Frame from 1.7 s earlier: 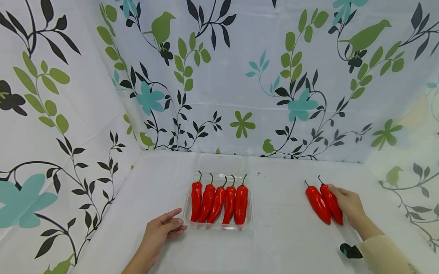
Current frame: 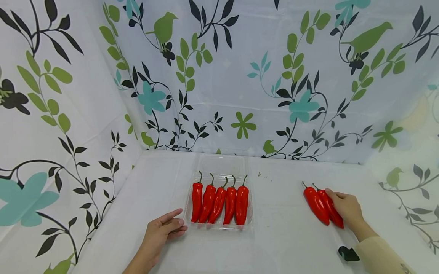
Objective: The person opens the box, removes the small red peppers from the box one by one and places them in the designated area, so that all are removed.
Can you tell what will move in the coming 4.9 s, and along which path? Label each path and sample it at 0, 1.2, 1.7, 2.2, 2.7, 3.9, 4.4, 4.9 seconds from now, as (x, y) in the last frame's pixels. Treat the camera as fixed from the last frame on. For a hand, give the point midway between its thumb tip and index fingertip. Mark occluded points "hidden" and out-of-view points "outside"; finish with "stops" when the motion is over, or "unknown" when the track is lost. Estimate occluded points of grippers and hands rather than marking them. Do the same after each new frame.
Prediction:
right hand: (328, 192) (318, 173) (291, 172) (275, 176) (262, 180) (231, 184) (223, 181) (220, 179)

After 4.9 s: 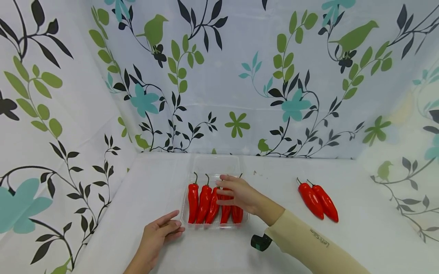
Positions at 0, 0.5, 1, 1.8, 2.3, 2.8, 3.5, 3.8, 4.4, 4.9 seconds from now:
right hand: (214, 179) (212, 180) (209, 182) (202, 186) (202, 188) (199, 190) (197, 192) (197, 191) (200, 185) (206, 180)

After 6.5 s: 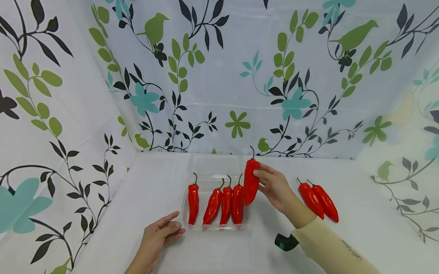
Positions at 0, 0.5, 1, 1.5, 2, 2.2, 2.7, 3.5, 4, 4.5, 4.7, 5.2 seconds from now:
red pepper: (251, 181) (262, 184) (272, 188) (280, 193) (285, 196) (288, 198) (292, 201) (296, 202) (300, 203) stops
right hand: (252, 166) (263, 169) (271, 173) (278, 177) (280, 182) (283, 183) (287, 185) (289, 190) (286, 182) (259, 182) (249, 184) (226, 190)

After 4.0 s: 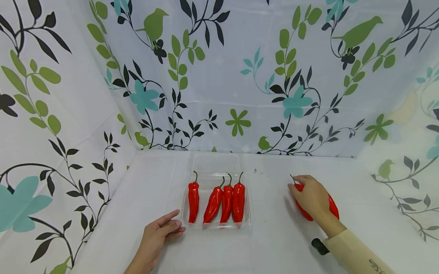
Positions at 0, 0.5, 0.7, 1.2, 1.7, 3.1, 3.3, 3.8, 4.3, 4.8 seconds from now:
right hand: (287, 181) (260, 181) (249, 183) (226, 189) (215, 185) (195, 189) (194, 191) (192, 192) stops

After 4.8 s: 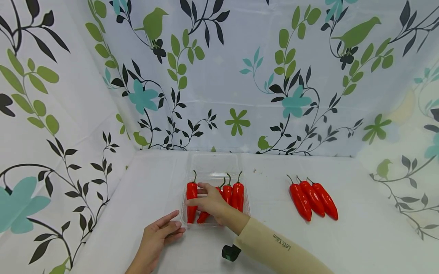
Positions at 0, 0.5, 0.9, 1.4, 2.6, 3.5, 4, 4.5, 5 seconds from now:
red pepper: (192, 201) (191, 201) (191, 201) (193, 199) (196, 195) (221, 187) (243, 182) (261, 181) (284, 180)
right hand: (189, 193) (188, 192) (188, 191) (190, 188) (197, 182) (221, 173) (243, 169) (261, 167) (283, 166)

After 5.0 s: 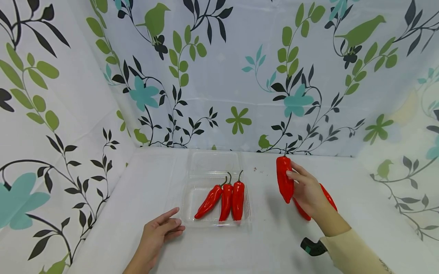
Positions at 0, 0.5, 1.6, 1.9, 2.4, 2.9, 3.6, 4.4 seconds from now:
red pepper: (285, 179) (305, 176) (332, 186) (334, 192) (334, 196) (333, 199) (332, 194) (332, 194)
right hand: (285, 165) (310, 162) (333, 174) (334, 179) (333, 185) (332, 189) (337, 187) (308, 169)

